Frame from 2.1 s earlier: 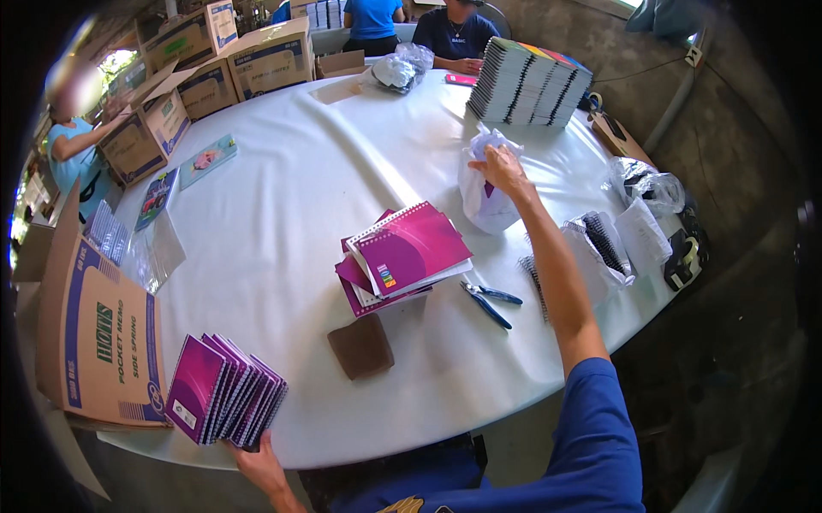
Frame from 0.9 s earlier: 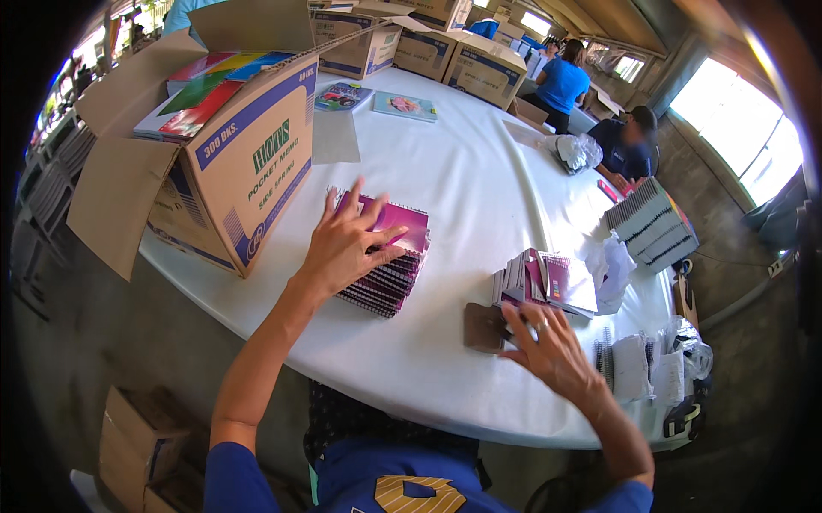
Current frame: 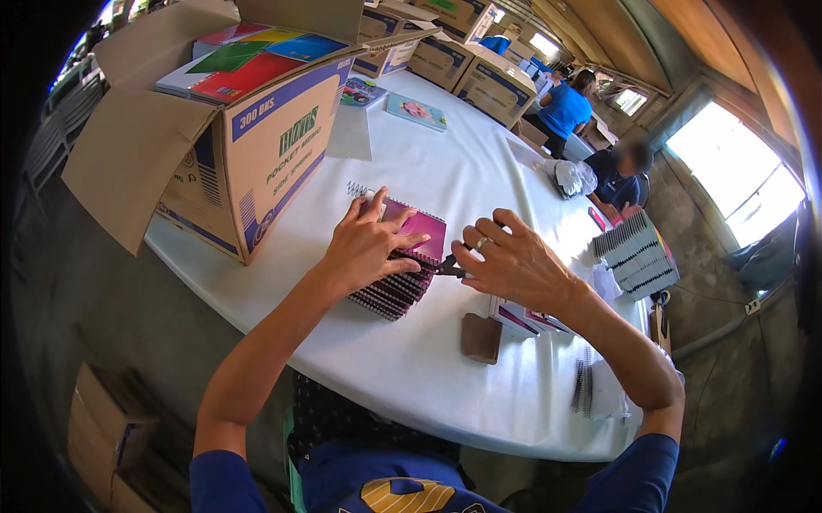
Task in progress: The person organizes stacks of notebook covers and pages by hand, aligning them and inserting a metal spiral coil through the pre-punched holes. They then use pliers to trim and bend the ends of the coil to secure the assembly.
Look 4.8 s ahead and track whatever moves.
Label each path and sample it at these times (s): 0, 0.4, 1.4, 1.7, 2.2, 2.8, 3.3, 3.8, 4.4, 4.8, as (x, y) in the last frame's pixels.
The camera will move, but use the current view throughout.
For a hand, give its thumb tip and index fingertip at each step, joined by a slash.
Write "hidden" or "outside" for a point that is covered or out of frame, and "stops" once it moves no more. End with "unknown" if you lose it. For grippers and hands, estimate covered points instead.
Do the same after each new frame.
blue-handled pliers: (452, 265) (447, 280) (439, 278) (448, 277) (448, 281) (443, 289) (438, 289) (433, 290) stops
left hand: (418, 270)/(420, 237) (416, 271)/(420, 239) (406, 276)/(419, 237) (402, 284)/(423, 237) (400, 285)/(425, 234) (391, 285)/(422, 231) (391, 295)/(433, 234) (388, 304)/(431, 241) stops
right hand: (474, 266)/(475, 254) (471, 283)/(462, 273) (472, 288)/(467, 277) (460, 283)/(455, 275) (461, 291)/(452, 279) (456, 294)/(453, 288) (447, 300)/(445, 293) (445, 298)/(439, 292) (448, 304)/(443, 299) (437, 309)/(434, 304)

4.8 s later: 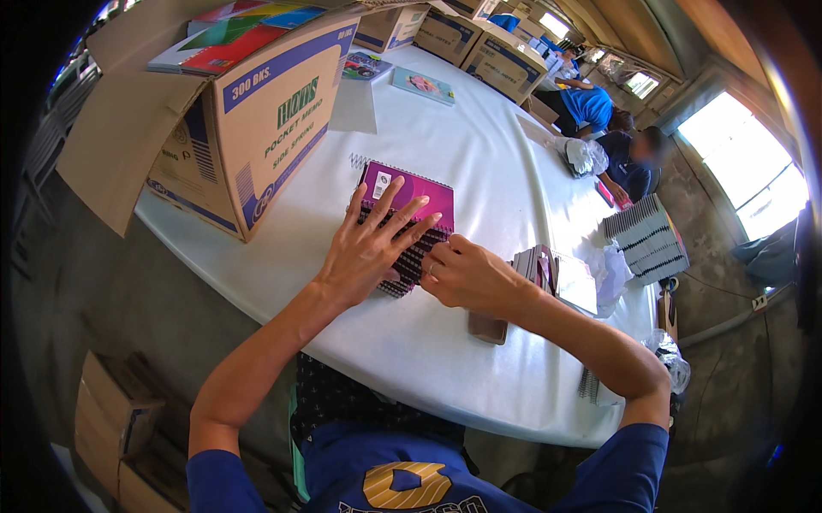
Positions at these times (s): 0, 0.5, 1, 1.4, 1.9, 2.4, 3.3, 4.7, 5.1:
blue-handled pliers: (437, 268) (431, 270) (429, 278) (437, 287) (421, 287) (415, 294) hidden (435, 295) (484, 273)
right hand: (444, 286)/(441, 281) (438, 285)/(433, 277) (439, 292)/(438, 288) (449, 293)/(441, 285) (434, 301)/(432, 299) (447, 303)/(444, 296) (431, 310)/(430, 304) (445, 303)/(445, 284) (471, 255)/(478, 241)

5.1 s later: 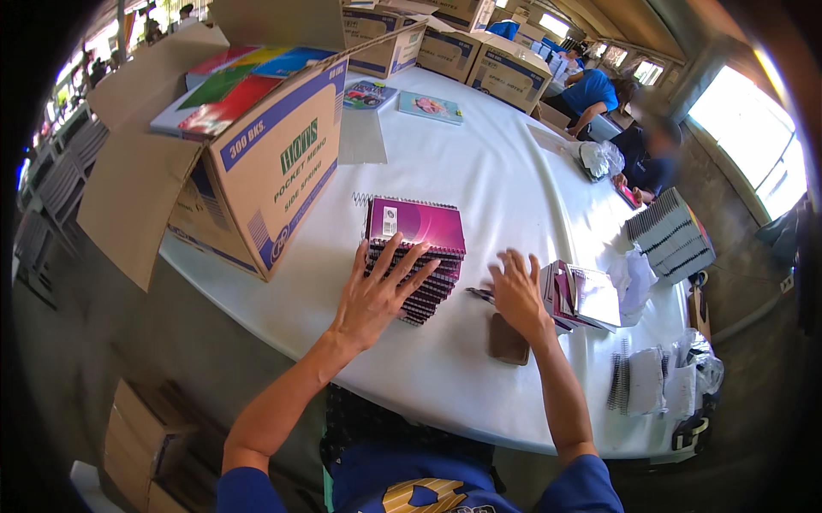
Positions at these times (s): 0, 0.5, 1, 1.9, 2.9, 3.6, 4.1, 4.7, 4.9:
stack of purple spiral-bound notebooks: (412, 258) (419, 264) (401, 310) (393, 290) (370, 301) (365, 295) stops
blue-handled pliers: (488, 296) (488, 296) (488, 296) (488, 296) (488, 296) (488, 296) (478, 288) (511, 310) (442, 346)
brown square pad: (509, 339) (509, 339) (509, 339) (509, 339) (509, 339) (509, 339) (492, 348) (517, 352) (517, 352)
left hand: (402, 315)/(437, 263) (350, 275)/(356, 272) (392, 245)/(395, 280) (389, 195)/(382, 218) (447, 290)/(393, 289) (451, 259)/(414, 264) (395, 310)/(396, 279) (403, 310)/(398, 276) (429, 290)/(435, 254)
right hand: (489, 278)/(496, 262) (429, 237)/(409, 244) (413, 350)/(414, 330) (351, 371)/(358, 341) (392, 367)/(386, 354) (437, 323)/(430, 311) (456, 293)/(457, 277) (489, 309)/(466, 311) (444, 322)/(402, 355)

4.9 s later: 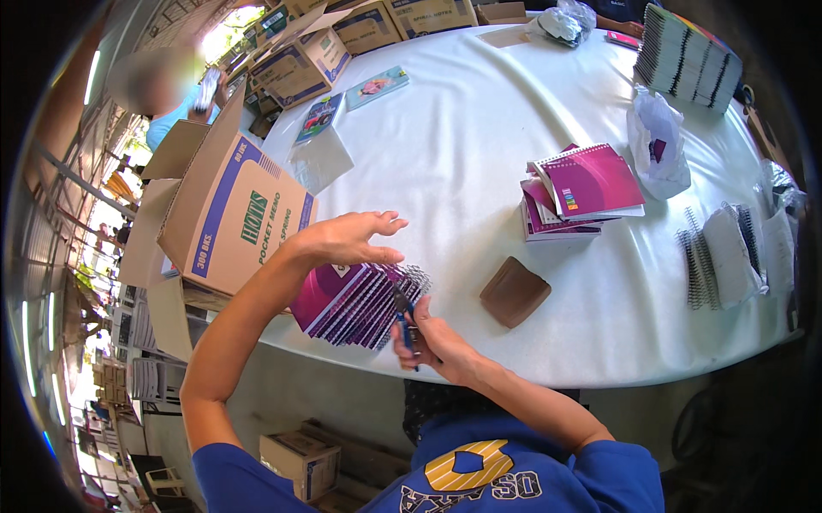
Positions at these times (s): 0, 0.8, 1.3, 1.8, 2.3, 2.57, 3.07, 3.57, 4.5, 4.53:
left hand: (395, 269)/(401, 229) (390, 268)/(424, 231) (394, 270)/(430, 233) (395, 274)/(434, 242) (393, 276)/(439, 246) (397, 277)/(442, 242) (407, 273)/(444, 242) (407, 279)/(440, 257) (408, 278)/(427, 265) (409, 279)/(429, 266)
right hand: (423, 291)/(397, 336) (410, 287)/(375, 333) (412, 285)/(379, 332) (415, 291)/(386, 337) (421, 294)/(389, 340) (424, 289)/(396, 335) (429, 287)/(400, 330) (433, 289)/(404, 332) stops

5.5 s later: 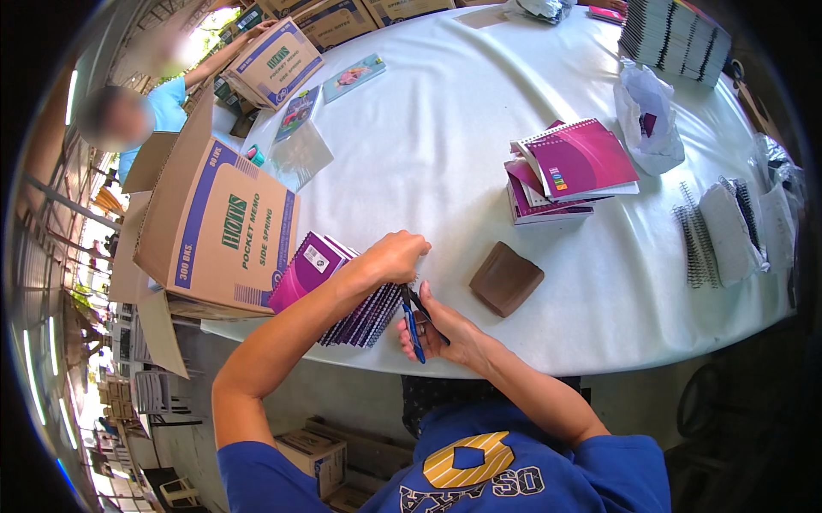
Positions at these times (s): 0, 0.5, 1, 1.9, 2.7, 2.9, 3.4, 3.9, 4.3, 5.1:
stack of purple spiral-bound notebooks: (337, 290) (337, 290) (337, 290) (337, 290) (337, 290) (337, 290) (337, 290) (337, 290) (337, 290) (308, 295)
blue-handled pliers: (415, 318) (418, 321) (418, 319) (418, 323) (598, 287) (521, 303) (602, 185) (649, 84) (548, 232) (375, 273)
left hand: (401, 270)/(429, 244) (406, 273)/(441, 245) (405, 272)/(448, 238) (415, 280)/(453, 240) (431, 226)/(428, 170) (504, 150)/(496, 94) (664, 80)/(644, 42) (559, 89)/(559, 12) (351, 352)/(281, 346) (316, 292)/(284, 265)
right hand: (424, 280)/(404, 327) (428, 283)/(408, 328) (428, 281)/(404, 325) (431, 286)/(403, 327) (593, 280)/(580, 305) (518, 304)/(524, 290) (444, 313)/(439, 300) (650, 104)/(657, 97) (568, 230)/(564, 213) (399, 287)/(364, 268)

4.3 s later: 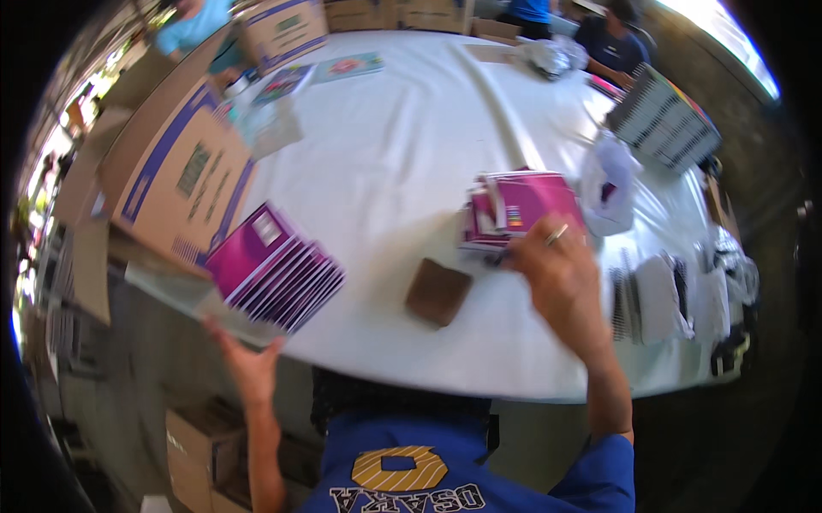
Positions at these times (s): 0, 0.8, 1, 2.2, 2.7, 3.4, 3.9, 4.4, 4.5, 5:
stack of purple spiral-bound notebooks: (274, 269) (250, 265) stops
blue-handled pliers: (498, 259) (327, 257) (299, 229) (328, 244) (314, 254) (311, 256) (316, 260) (312, 252) (319, 257) (322, 258)
left hand: (276, 334)/(208, 310) (260, 263)/(237, 226) (286, 250)/(279, 219) (295, 255)/(284, 220) (301, 263)/(285, 217) (302, 271)/(282, 215) (304, 273)/(276, 212) (305, 274)/(275, 209) stops
right hand: (517, 262)/(518, 247) (346, 276)/(318, 250) (320, 224)/(284, 226) (356, 246)/(341, 234) (335, 253)/(316, 249) (326, 257)/(312, 256) (335, 255)/(313, 249) (328, 258)/(321, 254) (336, 264)/(331, 257) (337, 255)/(320, 257)

